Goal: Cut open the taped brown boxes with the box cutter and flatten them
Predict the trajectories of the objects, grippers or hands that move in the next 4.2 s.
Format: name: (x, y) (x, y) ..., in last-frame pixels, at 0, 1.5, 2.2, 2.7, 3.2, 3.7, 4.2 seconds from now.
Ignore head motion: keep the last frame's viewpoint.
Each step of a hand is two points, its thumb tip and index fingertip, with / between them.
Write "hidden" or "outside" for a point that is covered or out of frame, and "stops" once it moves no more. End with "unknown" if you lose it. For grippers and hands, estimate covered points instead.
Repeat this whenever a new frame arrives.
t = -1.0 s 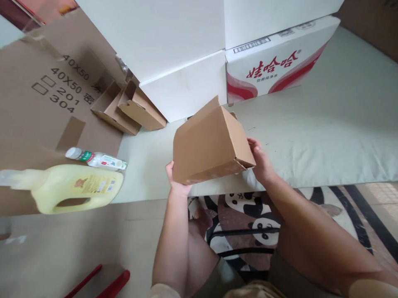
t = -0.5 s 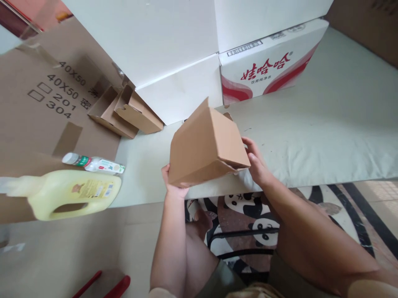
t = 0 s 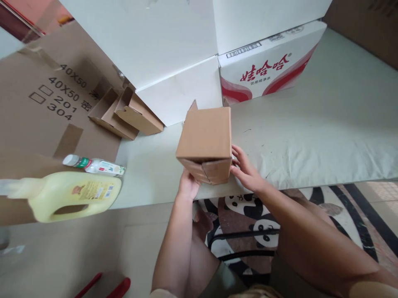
brown cardboard box with notched flaps: (206, 145) (194, 138) (186, 141) (181, 145) (186, 142) (187, 142) (191, 141)
white box cutter: hidden (229, 152) (229, 152) (229, 158) (175, 185) (184, 188) (179, 186)
left hand: (192, 162)/(195, 160) (199, 165)/(191, 162) (184, 163)/(182, 160) (165, 169)/(153, 164) (174, 171)/(160, 164) (176, 172)/(161, 163) (180, 171)/(166, 163)
right hand: (229, 167)/(228, 143) (223, 178)/(213, 165) (225, 169)/(218, 158) (239, 162)/(236, 152) (203, 191)/(198, 196) (202, 194)/(199, 188) (200, 190)/(196, 197)

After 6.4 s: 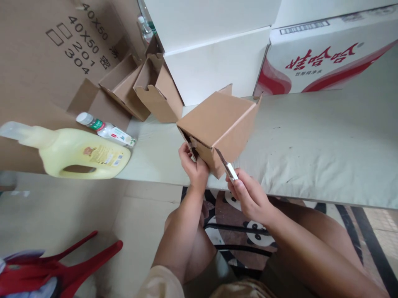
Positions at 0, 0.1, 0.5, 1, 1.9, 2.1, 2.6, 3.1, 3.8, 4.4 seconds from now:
brown cardboard box with notched flaps: (218, 131) (219, 132) (228, 129) (234, 131) (218, 130) (239, 121) (242, 124) (230, 134) (240, 132) (234, 132)
white box cutter: (229, 170) (228, 171) (223, 169) (220, 171) (283, 153) stops
left hand: (200, 152)/(189, 143) (200, 152)/(190, 143) (208, 153)/(198, 145) (212, 153)/(200, 145) (209, 152)/(202, 147) (232, 158)/(225, 150) (222, 154)/(211, 146) (214, 151)/(195, 138) (206, 155)/(203, 136) (204, 149)/(198, 136)
right hand: (232, 180)/(226, 187) (232, 181)/(226, 188) (227, 180)/(224, 187) (225, 185)/(228, 196) (243, 161)/(248, 144) (245, 157)/(249, 147) (259, 149)/(256, 141) (259, 154)/(259, 135) unknown

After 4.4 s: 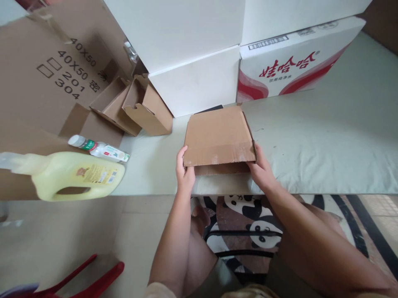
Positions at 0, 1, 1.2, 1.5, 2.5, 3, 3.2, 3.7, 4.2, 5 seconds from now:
brown cardboard box with notched flaps: (220, 139) (209, 139) (208, 140) (211, 152) (222, 172) (215, 148) (213, 139) (230, 146) (222, 156) (353, 63)
left hand: (193, 157)/(187, 146) (177, 152)/(169, 144) (171, 152)/(170, 145) (169, 153)/(176, 151) unknown
right hand: (242, 155)/(246, 140) (245, 163)/(241, 142) (249, 159)/(240, 148) (262, 149)/(258, 141) (259, 156)/(254, 139) (268, 141)/(268, 133) (257, 146)/(249, 138) (255, 148)/(256, 147) (258, 155)/(255, 158) unknown

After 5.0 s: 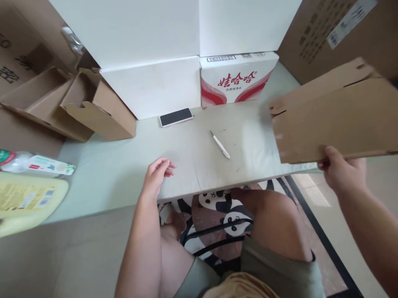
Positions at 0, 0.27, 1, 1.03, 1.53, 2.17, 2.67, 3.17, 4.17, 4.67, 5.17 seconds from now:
brown cardboard box with notched flaps: (272, 85) (305, 57) hidden hidden hidden hidden hidden hidden hidden hidden hidden
narrow brown cardboard box: (99, 106) (99, 106) (99, 106) (99, 106) (106, 112) (190, 159) (192, 159) (177, 153) (187, 151) stops
left hand: (172, 161)/(171, 164) (175, 159)/(173, 164) (143, 182)/(139, 185) (142, 183)/(138, 186) (136, 174)/(133, 176) (114, 183)/(145, 162) (152, 152)/(149, 142) (132, 156)/(137, 150) (180, 168)/(182, 167) (178, 167)/(179, 164) (178, 165)/(180, 164)

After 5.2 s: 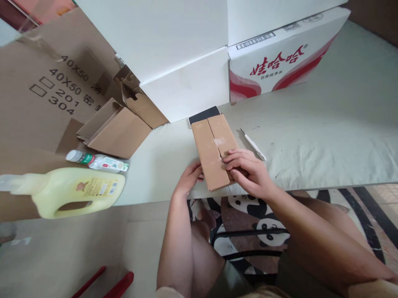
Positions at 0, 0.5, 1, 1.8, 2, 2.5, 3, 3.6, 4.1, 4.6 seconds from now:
white box cutter: (253, 145) (253, 145) (253, 145) (253, 145) (253, 145) (253, 145) (253, 145) (251, 143) (281, 129) (268, 166)
narrow brown cardboard box: (215, 151) (216, 152) (216, 151) (217, 151) (217, 151) (220, 150) (206, 162) (209, 172) (220, 166) (222, 167)
left hand: (207, 166)/(209, 164) (207, 167)/(208, 164) (207, 165)/(208, 164) (208, 165)/(210, 163) (207, 165)/(209, 163) (206, 165)/(209, 163) (184, 163)/(182, 144) (182, 159)/(179, 151) (188, 159)/(185, 151) (190, 162)/(187, 153)
right hand: (232, 170)/(225, 172) (233, 170)/(226, 172) (234, 170)/(226, 173) (234, 170)/(227, 173) (233, 171)/(226, 173) (234, 172)/(226, 173) (227, 186)/(223, 190) (252, 153)/(252, 142) (289, 150)/(278, 137) (256, 169)/(253, 170)

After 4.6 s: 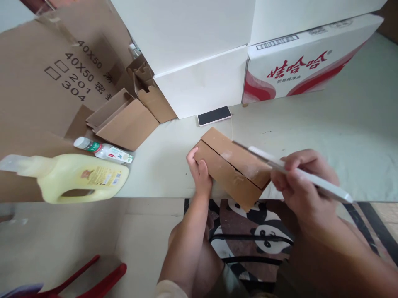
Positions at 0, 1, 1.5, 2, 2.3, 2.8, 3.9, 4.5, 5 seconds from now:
white box cutter: (292, 171) (297, 197) (292, 163) (290, 144) (270, 147) (275, 138) stops
narrow brown cardboard box: (233, 168) (234, 167) (235, 168) (235, 168) (234, 169) (217, 165) (228, 142) stops
left hand: (201, 160)/(196, 150) (202, 159)/(197, 149) (202, 160)/(197, 149) (201, 160)/(197, 149) (201, 157)/(200, 149) (186, 157)/(189, 164) (200, 155)/(197, 154) stops
right hand: (276, 173)/(272, 174) (276, 178)/(270, 196) unknown

